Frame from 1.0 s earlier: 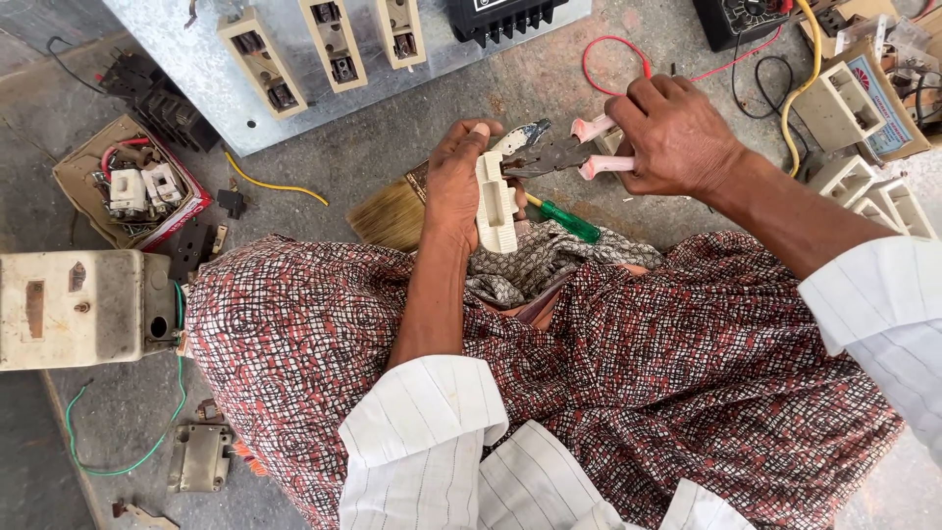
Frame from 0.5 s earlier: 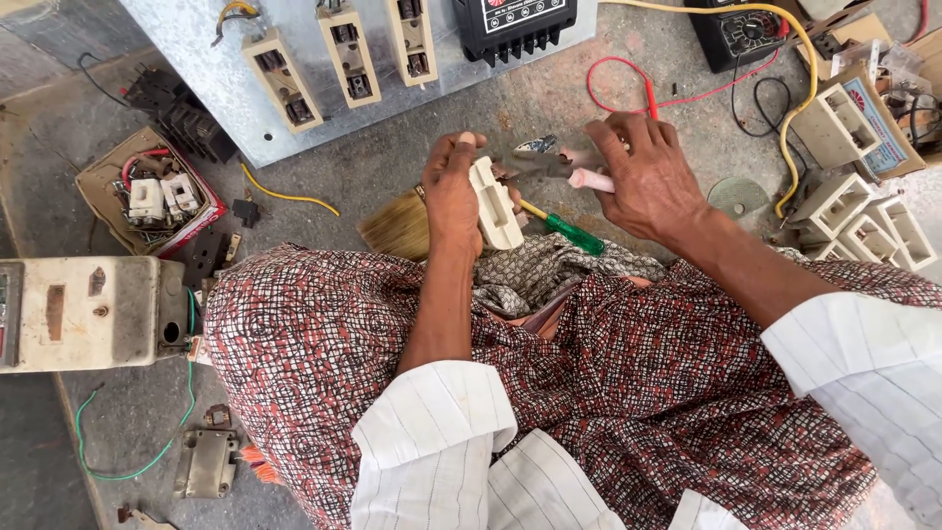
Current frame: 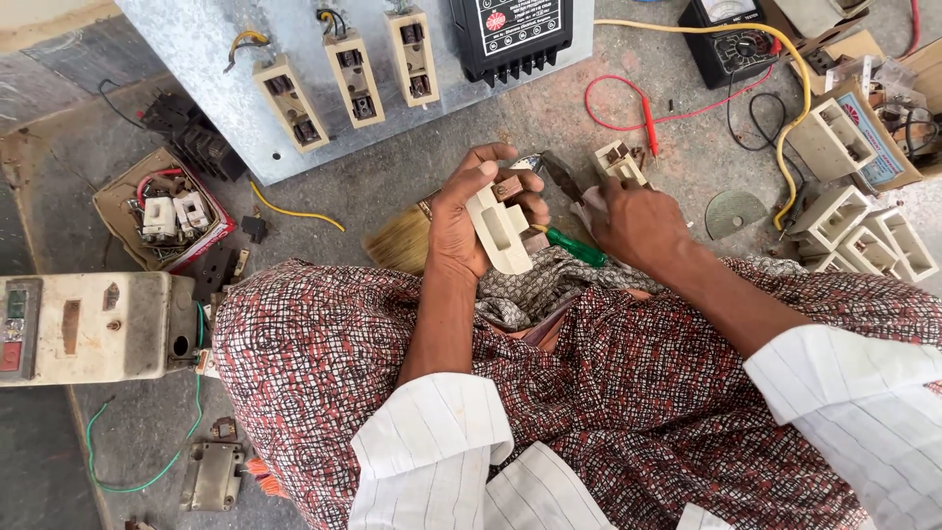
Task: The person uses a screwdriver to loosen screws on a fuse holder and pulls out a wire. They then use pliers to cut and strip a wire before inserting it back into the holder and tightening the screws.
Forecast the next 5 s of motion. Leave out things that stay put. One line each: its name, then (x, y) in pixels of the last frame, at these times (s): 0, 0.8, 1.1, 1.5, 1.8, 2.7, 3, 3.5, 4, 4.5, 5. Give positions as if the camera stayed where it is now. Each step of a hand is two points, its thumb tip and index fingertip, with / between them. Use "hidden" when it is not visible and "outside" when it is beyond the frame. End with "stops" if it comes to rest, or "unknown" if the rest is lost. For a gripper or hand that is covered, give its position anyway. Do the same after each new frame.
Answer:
white ceramic fuse holder with copper contacts: (500, 228) (517, 233) (522, 231) (521, 239) (525, 242) (524, 242) (521, 239) (511, 229) (499, 212) (521, 197) (574, 194)
left hand: (490, 169)/(510, 150) (503, 167)/(517, 158) (510, 166)/(522, 147) (524, 174)/(533, 164) (534, 176)/(544, 173) (529, 192)/(531, 183) (524, 191)/(528, 184) (497, 185)/(503, 182) (469, 183)/(478, 139) (486, 178)/(513, 143) (527, 206)/(557, 175)
right hand: (586, 208)/(599, 190) (547, 213)/(542, 183) (553, 209)/(549, 187) (559, 206)/(560, 199) (553, 200)/(555, 191) (561, 195)/(556, 191) (555, 208)/(551, 203) (545, 228)/(545, 232) (547, 223)/(557, 227) (572, 211)/(574, 211) (619, 185)/(617, 182)

